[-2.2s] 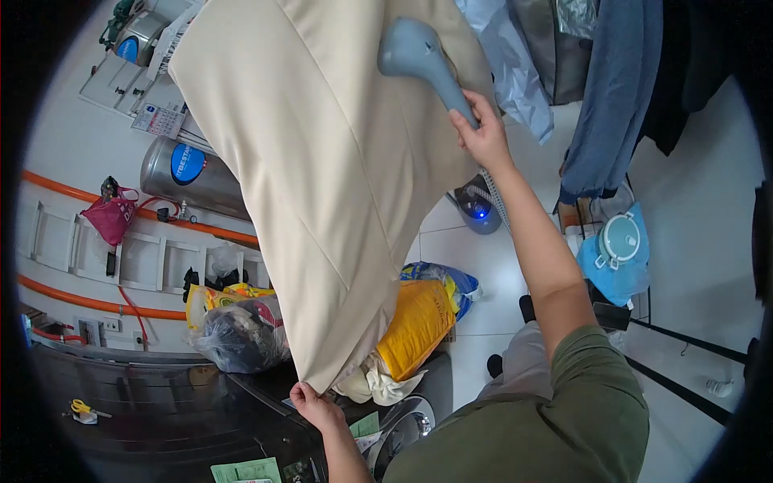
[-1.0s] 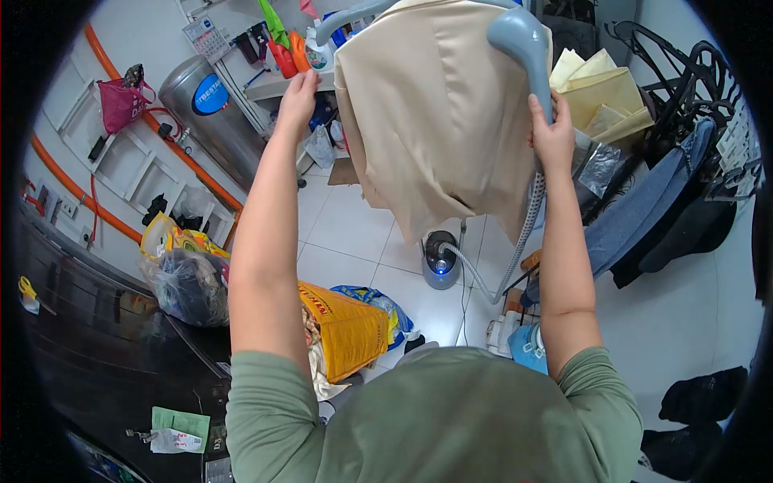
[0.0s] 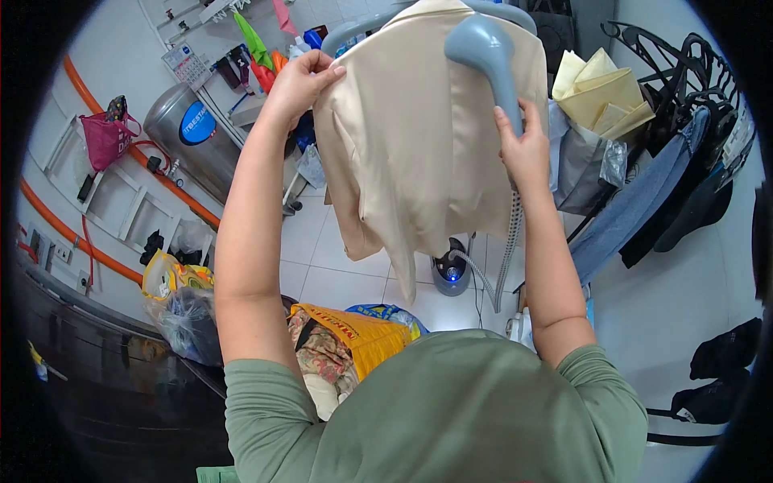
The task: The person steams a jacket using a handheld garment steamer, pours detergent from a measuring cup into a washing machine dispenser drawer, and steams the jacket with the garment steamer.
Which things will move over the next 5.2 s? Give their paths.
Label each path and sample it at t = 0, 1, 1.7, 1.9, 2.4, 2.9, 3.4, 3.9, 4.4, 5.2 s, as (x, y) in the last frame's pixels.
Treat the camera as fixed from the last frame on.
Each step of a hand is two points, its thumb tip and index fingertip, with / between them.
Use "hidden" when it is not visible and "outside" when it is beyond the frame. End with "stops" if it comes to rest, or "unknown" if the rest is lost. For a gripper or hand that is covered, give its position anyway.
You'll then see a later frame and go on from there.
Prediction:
grey-blue handheld garment steamer: (484, 52) (389, 78) (340, 148) (383, 104) (362, 158) (373, 159) (368, 177) (454, 12) outside (325, 42)
beige jacket: (425, 135) (426, 147) (429, 147) (434, 148) (416, 157) (399, 183) (400, 183) (430, 135) (437, 134) (437, 134)
left hand: (346, 67)/(339, 72) (307, 188)/(293, 182) (272, 223)/(273, 217) (265, 217)/(267, 214) (253, 209)/(254, 207) (257, 201)/(256, 199) (263, 207)/(255, 202) (313, 195)/(315, 195) (364, 215)/(364, 211) (348, 200)/(350, 202)
right hand: (499, 110)/(513, 104) (419, 138)/(439, 112) (383, 198)/(392, 165) (412, 164)/(428, 135) (410, 197)/(409, 167) (409, 199)/(407, 176) (408, 209)/(403, 189) (467, 88)/(487, 66) (417, 16)/outside (330, 127)/(337, 107)

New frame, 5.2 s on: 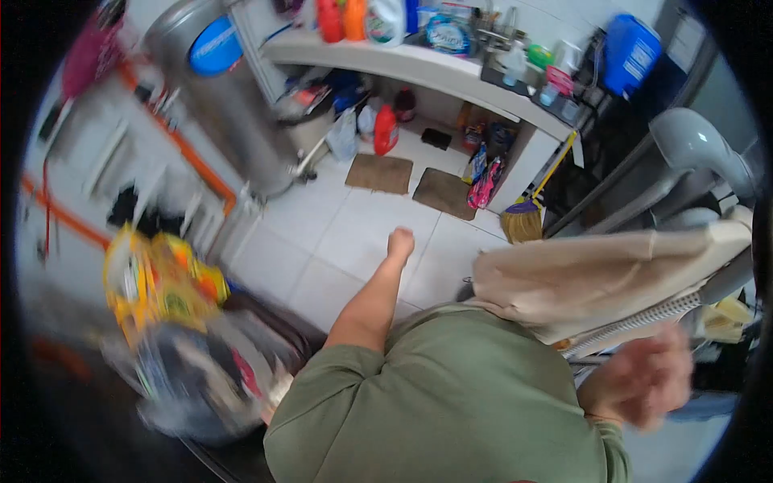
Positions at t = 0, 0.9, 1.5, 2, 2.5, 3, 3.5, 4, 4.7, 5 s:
clear plastic measuring cup: (548, 94) (552, 94) (499, 80) (256, 127) (205, 384) hidden hidden hidden hidden hidden
left hand: (409, 231)/(409, 232) (290, 254)/(290, 257) (356, 303)/(357, 308) (444, 413)/(448, 412) outside outside outside outside outside outside
right hand: (634, 365)/(665, 343) (543, 100)/(564, 108) (494, 82)/(503, 75) (258, 135)/(253, 121) (206, 356)/(180, 333) outside outside unknown

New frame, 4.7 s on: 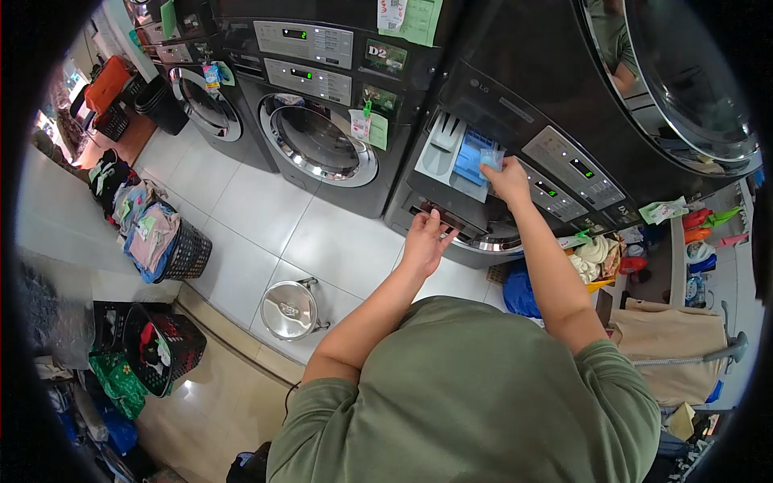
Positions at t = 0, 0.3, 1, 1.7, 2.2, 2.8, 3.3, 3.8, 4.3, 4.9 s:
clear plastic measuring cup: (490, 161) (469, 147) (502, 139) (716, 256) (712, 300) (704, 268) (696, 297) (693, 299) (707, 295) hidden
washing machine dispenser drawer: (457, 169) (449, 171) (456, 162) (476, 145) hidden hidden hidden hidden hidden hidden
left hand: (436, 209)/(436, 215) (436, 211)/(437, 215) (441, 201)/(436, 199) (460, 131)/(463, 132) (515, 272)/(513, 269) (660, 290)/(659, 289) (607, 239)/(604, 237) (612, 231)/(608, 230) (652, 291)/(650, 293) (701, 294)/(703, 295)
right hand: (481, 165)/(501, 164) (473, 156)/(495, 149) (491, 144)/(495, 141) (610, 253)/(620, 237) (662, 301)/(667, 300) (697, 264)/(696, 274) (684, 307)/(683, 318) (682, 305)/(682, 319) (679, 269)/(674, 270) (709, 352)/(711, 361)

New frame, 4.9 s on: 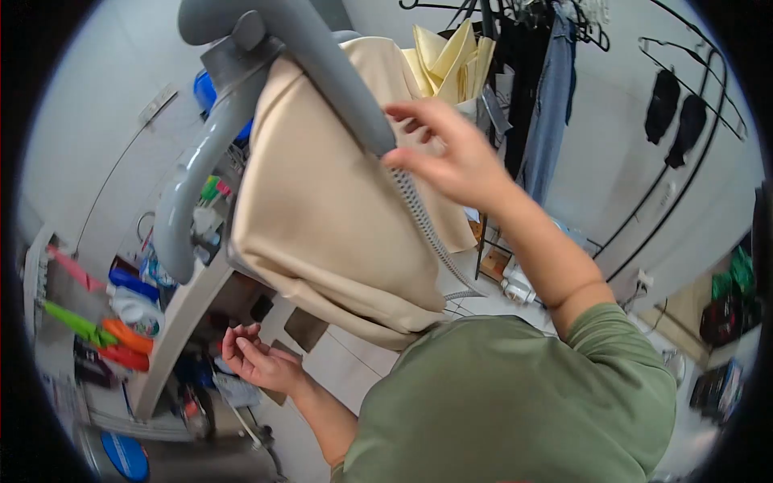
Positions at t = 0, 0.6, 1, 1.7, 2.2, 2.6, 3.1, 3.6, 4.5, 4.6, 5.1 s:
grey-blue handheld garment steamer: (296, 42) (409, 67) (442, 42) (352, 190) (391, 290) (468, 360) (478, 351) (456, 329) (436, 314) (409, 278) (443, 312)
beige jacket: (344, 205) (366, 226) (360, 239) (358, 240) (375, 237) (405, 250) (428, 266) (423, 254) (419, 250) (415, 254) (408, 253)
left hand: (236, 343)/(229, 332) (370, 324)/(328, 335) (353, 396)/(352, 396) (405, 354)/(397, 360) (482, 389)/(473, 389) (515, 411)/(504, 407) (527, 422)/(517, 417) (530, 428)/(518, 424) (529, 431)/(517, 427) stops
right hand: (389, 156)/(395, 116) (391, 47)/(386, 47) (469, 131)/(462, 115) (424, 219)/(414, 186) (450, 281)/(432, 259) (504, 324)/(486, 312) (519, 321)/(503, 306) (501, 299)/(484, 281) (486, 276)/(467, 258) (475, 245)/(453, 221) (491, 276)/(471, 257)

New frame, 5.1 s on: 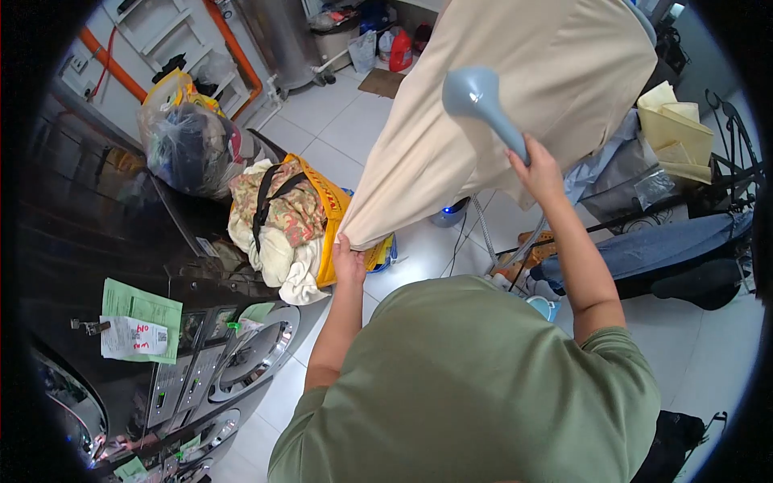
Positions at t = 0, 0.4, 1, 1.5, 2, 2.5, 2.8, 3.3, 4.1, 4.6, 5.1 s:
grey-blue handheld garment steamer: (477, 100) (407, 191) (499, 100) (448, 155) (395, 216) (390, 220) (423, 194) (449, 169) (506, 138) (397, 190) (490, 123)
beige jacket: (519, 91) (512, 98) (499, 111) (502, 106) (479, 133) (461, 143) (457, 139) (455, 135) (436, 157) (445, 146) (453, 126)
left hand: (339, 232)/(345, 227) (335, 237)/(341, 231) (324, 242)/(330, 236) (327, 242)/(333, 236) (326, 251)/(331, 248) (303, 252)/(306, 245) (296, 252)/(302, 247) (291, 251)/(295, 242) (293, 250)/(297, 244) (289, 253)/(294, 245) (284, 248)/(289, 244)
right hand: (510, 153)/(524, 135) (447, 228)/(456, 211) (524, 156)/(540, 142) (477, 202)/(489, 185) (427, 255)/(436, 238) (416, 263)/(425, 246) (434, 243)/(443, 231) (452, 219)/(462, 210) (498, 187)/(508, 184) (420, 238)/(431, 223) (497, 183)/(511, 174)

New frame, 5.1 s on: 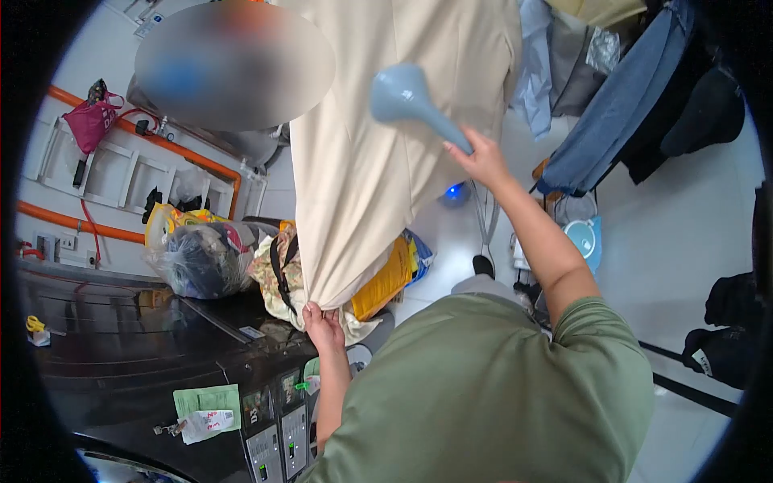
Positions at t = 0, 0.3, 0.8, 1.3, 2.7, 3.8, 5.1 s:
grey-blue handheld garment steamer: (407, 99) outside outside outside (437, 27) (319, 53) (466, 73)
beige jacket: (386, 121) (395, 84) (407, 50) (411, 20) (371, 18) (379, 37) (409, 46)
left hand: (309, 302)/(312, 297) (325, 290)/(329, 286) (375, 265)/(372, 270) (294, 43)/(291, 43) outside (330, 94)/(340, 93) (434, 137)/(418, 123)
right hand: (447, 147)/(458, 130) (483, 39)/(495, 37) outside/(485, 5) outside (457, 78)/(474, 66) (469, 95)/(467, 76) (606, 247)/(608, 242)

